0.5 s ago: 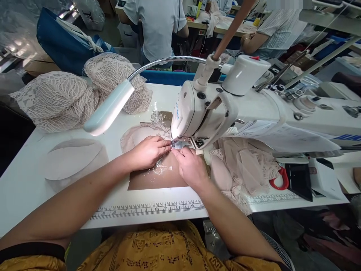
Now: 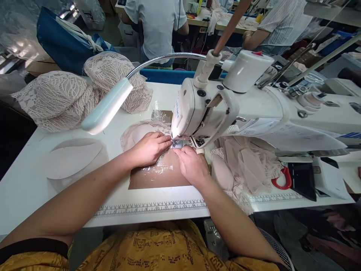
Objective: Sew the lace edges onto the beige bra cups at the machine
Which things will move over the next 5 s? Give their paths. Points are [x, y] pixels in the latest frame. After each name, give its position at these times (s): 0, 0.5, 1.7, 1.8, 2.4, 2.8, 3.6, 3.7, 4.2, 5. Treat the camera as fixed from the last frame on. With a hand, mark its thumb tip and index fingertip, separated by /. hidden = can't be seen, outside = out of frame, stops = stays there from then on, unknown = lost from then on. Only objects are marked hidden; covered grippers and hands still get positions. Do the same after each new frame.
beige bra cup with lace and mesh: [144, 139] [154, 171] [154, 171] [154, 171] [153, 164] [149, 161] [154, 159] [153, 159] [153, 155] [153, 155]
right hand: [182, 156]/[173, 149] [182, 155]/[174, 150] [180, 157]/[173, 154] [180, 157]/[173, 155] [168, 171]/[168, 171] [166, 177]/[164, 172] [183, 161]/[173, 157] [183, 161]/[173, 158] [183, 157]/[175, 151] [187, 157]/[177, 156]

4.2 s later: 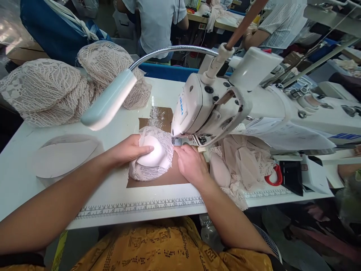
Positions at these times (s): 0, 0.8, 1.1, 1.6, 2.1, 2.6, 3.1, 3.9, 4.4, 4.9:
beige bra cup with lace and mesh: [152, 153] [152, 152] [152, 153] [152, 153] [152, 153] [153, 148] [153, 144] [152, 142] [151, 140] [150, 135]
left hand: [157, 150]/[159, 145] [158, 149]/[159, 146] [158, 149]/[159, 146] [158, 149]/[159, 145] [158, 149]/[159, 145] [158, 143]/[156, 137] [154, 140]/[154, 132] [149, 145]/[149, 136] [135, 159]/[127, 158] [173, 157]/[174, 155]

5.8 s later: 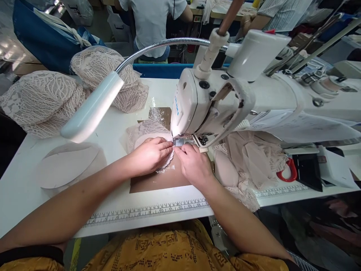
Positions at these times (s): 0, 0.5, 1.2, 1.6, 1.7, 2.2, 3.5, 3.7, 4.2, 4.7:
beige bra cup with lace and mesh: [149, 139] [149, 139] [149, 138] [147, 137] [148, 137] [148, 138] [147, 132] [145, 128] [137, 128] [133, 128]
beige bra cup with lace and mesh: [71, 167] [71, 167] [71, 167] [71, 167] [71, 167] [71, 167] [71, 167] [71, 167] [71, 167] [70, 185]
left hand: [169, 157]/[175, 151] [169, 159]/[174, 151] [171, 157]/[174, 148] [168, 160]/[173, 153] [168, 161]/[173, 156] [171, 160]/[176, 154] [167, 154]/[173, 148] [166, 152]/[171, 143] [159, 143]/[161, 132] [70, 161]/[60, 153]

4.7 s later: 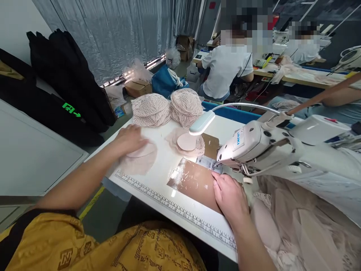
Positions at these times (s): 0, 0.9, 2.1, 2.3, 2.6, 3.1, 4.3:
beige bra cup with lace and mesh: [138, 156] [193, 192] [195, 194] [194, 192] [192, 190] [192, 184] [190, 172]
left hand: [149, 142]/[144, 135] [211, 182]/[204, 174] [208, 180]/[210, 175] [207, 181]/[212, 174] [207, 181]/[214, 171] [207, 178]/[214, 168] [205, 175]/[210, 170]
right hand: [217, 181]/[212, 173] [206, 187]/[205, 191] [211, 181]/[210, 179] [212, 181]/[211, 173] [213, 180]/[212, 173] [214, 179]/[214, 172] [220, 181]/[211, 172]

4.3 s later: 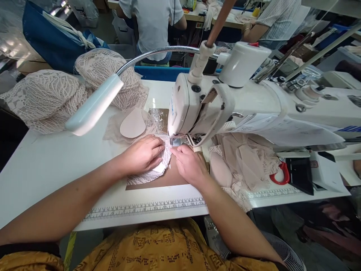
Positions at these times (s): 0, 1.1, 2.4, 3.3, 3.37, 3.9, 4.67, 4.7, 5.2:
beige bra cup with lace and mesh: [148, 162] [149, 160] [149, 149] [149, 141] stops
left hand: [162, 158]/[167, 149] [165, 162]/[172, 153] [165, 153]/[171, 144] [164, 159]/[170, 152] [164, 159]/[170, 152] [167, 160]/[171, 145] [163, 165]/[168, 160] [164, 165]/[168, 161] [164, 158]/[171, 152]
right hand: [179, 156]/[169, 150] [179, 156]/[170, 151] [177, 154]/[170, 148] [177, 157]/[169, 152] [177, 157]/[169, 153] [178, 156]/[171, 150] [177, 164]/[169, 162] [177, 165]/[169, 162] [175, 167]/[170, 166]

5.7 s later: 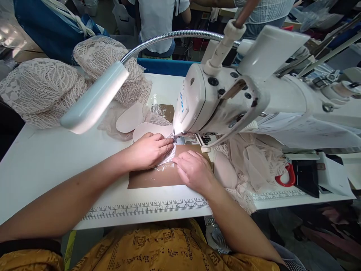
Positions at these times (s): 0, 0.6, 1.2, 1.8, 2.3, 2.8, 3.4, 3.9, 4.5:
beige bra cup with lace and mesh: [152, 135] [153, 130] [150, 129] [151, 152] [151, 151] [151, 150] [147, 144] [145, 137] [143, 131]
left hand: [166, 153]/[175, 147] [165, 151]/[175, 147] [166, 150]/[170, 139] [170, 160]/[174, 153] [169, 161]/[175, 150] [169, 160]/[175, 149] [171, 159]/[176, 152] [167, 154]/[175, 150] [162, 147]/[173, 142]
right hand: [180, 164]/[173, 162] [182, 155]/[174, 148] [182, 155]/[175, 147] [184, 153]/[177, 149] [186, 162]/[177, 161] [184, 166]/[177, 167] [185, 164]/[175, 161] [184, 161]/[174, 152] [182, 158]/[173, 149]

